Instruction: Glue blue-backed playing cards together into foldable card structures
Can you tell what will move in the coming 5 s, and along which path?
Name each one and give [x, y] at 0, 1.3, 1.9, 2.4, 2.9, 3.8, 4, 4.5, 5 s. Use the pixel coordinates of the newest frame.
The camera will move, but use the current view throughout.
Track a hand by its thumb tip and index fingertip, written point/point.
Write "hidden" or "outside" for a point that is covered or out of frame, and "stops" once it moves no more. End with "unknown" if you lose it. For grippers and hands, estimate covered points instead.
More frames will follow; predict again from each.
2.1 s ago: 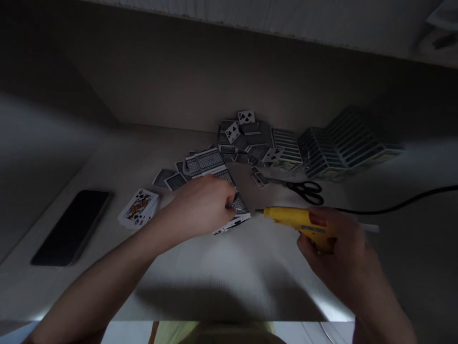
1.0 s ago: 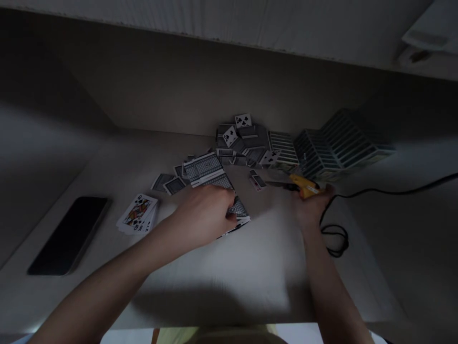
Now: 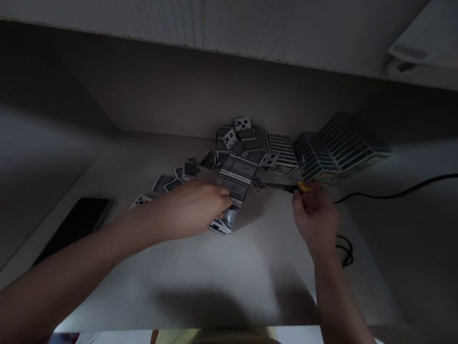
boat-shaped structure of blue-backed playing cards: [233, 191] [228, 199] [240, 206] [239, 204] [244, 199] [251, 197] stops
left hand: [217, 209]/[220, 216] [207, 209]/[218, 214] [204, 204]/[220, 213] [205, 200]/[219, 209] [219, 204]/[218, 209] [224, 211]/[212, 211] [219, 212]/[204, 213] [204, 210]/[220, 218] [202, 215]/[220, 207]
right hand: [295, 195]/[303, 186] [239, 177]/[235, 166] [250, 190]/[254, 181] [261, 220]/[246, 177] [259, 207]/[249, 168] [272, 199]/[260, 166] [278, 201]/[263, 167] [289, 207]/[269, 173] [285, 205]/[269, 170]

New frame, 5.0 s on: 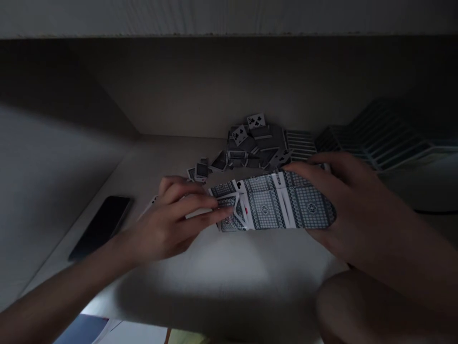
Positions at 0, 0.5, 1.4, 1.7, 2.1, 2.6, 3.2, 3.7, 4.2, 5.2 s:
boat-shaped structure of blue-backed playing cards: [270, 202] [265, 198] [258, 197] [260, 198] [263, 199] [264, 195] stops
left hand: [213, 219]/[232, 213] [236, 220]/[229, 195] [230, 215]/[226, 202] [228, 214]/[229, 209] [234, 217]/[237, 213] [233, 221]/[239, 216] [231, 224]/[234, 217] [231, 224]/[236, 215] [234, 219]/[236, 215] [231, 211]/[236, 211]
right hand: [308, 212]/[288, 171] [309, 208]/[281, 167] [279, 220]/[266, 208] [275, 222]/[265, 216] [270, 232]/[277, 220] [244, 209]/[233, 209] [249, 210]/[235, 208] [248, 210]/[237, 214] [248, 210]/[238, 218] [246, 212]/[238, 211]

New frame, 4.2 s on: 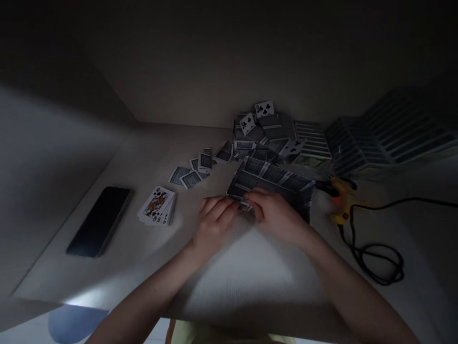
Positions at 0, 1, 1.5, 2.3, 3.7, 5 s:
boat-shaped structure of blue-backed playing cards: [273, 187] [273, 187] [273, 187] [273, 187] [273, 187] [262, 212]
left hand: [240, 212]/[242, 208] [236, 204]/[241, 204] [234, 201]/[234, 201] [237, 205]/[241, 204] [210, 193]/[209, 195] [269, 224]/[231, 161]
right hand: [255, 203]/[244, 210] [252, 205]/[243, 204] [252, 205]/[245, 204] [250, 204]/[240, 196] [248, 203]/[241, 205] [275, 191]/[271, 180]

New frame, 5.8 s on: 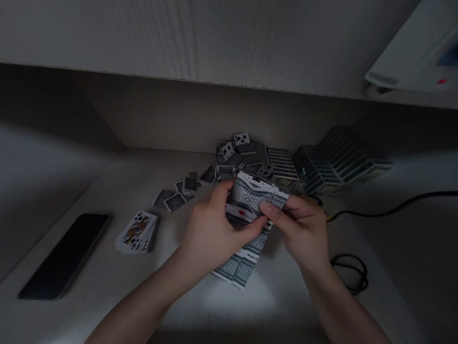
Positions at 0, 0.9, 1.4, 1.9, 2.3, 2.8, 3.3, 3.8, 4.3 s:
yellow hot glue gun: [317, 207] [317, 207] [317, 207] [317, 207] [317, 207] [312, 205] [307, 203] [310, 206] [315, 204]
boat-shaped structure of blue-backed playing cards: [247, 225] [236, 212] [228, 210] [233, 199] [234, 200] [233, 202] [232, 213] [241, 218] [235, 214]
left hand: [260, 217]/[238, 185] [243, 208]/[235, 174] [233, 209]/[223, 177] [219, 210]/[226, 188] [218, 212]/[229, 189] [229, 210]/[223, 185] [230, 222]/[227, 186] [229, 234]/[233, 189] [229, 225]/[231, 191]
right hand: [262, 204]/[259, 196] [255, 207]/[281, 230] [249, 209]/[255, 232] [241, 207]/[240, 202] [249, 207]/[240, 208] [258, 202]/[258, 194] [298, 210]/[320, 206] [302, 214]/[323, 209] [307, 210]/[328, 196]

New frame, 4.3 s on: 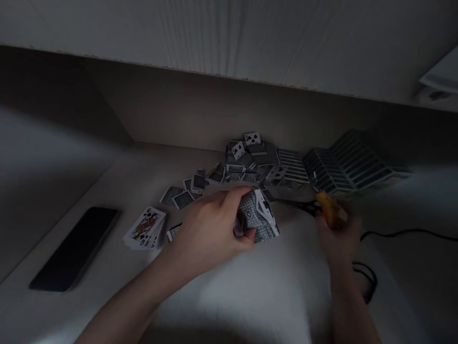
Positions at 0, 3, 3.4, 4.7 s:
yellow hot glue gun: [329, 209] hidden hidden [298, 202]
boat-shaped structure of blue-backed playing cards: [250, 216] [223, 217] [237, 212] [233, 218]
left hand: [244, 228]/[247, 192] [246, 224]/[245, 210] [250, 230]/[238, 190] [244, 225]/[236, 200]

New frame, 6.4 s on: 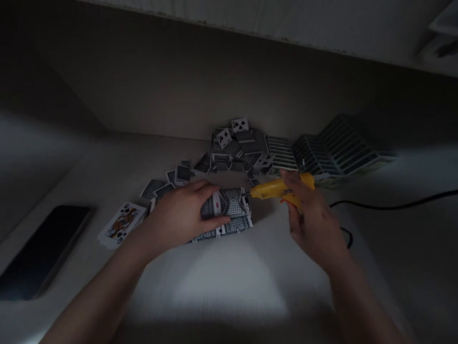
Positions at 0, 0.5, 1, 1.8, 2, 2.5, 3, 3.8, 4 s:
yellow hot glue gun: [283, 189] [284, 195] [283, 196] [279, 191] [279, 190] [283, 191] [282, 193] [294, 201] [293, 199]
right hand: [292, 204]/[285, 178] [295, 209]/[284, 187] [293, 210]/[280, 190] [289, 202]/[272, 180] [292, 202]/[269, 183] [301, 205]/[274, 187] [296, 207]/[276, 192] [297, 215]/[291, 193] [285, 215]/[291, 190]

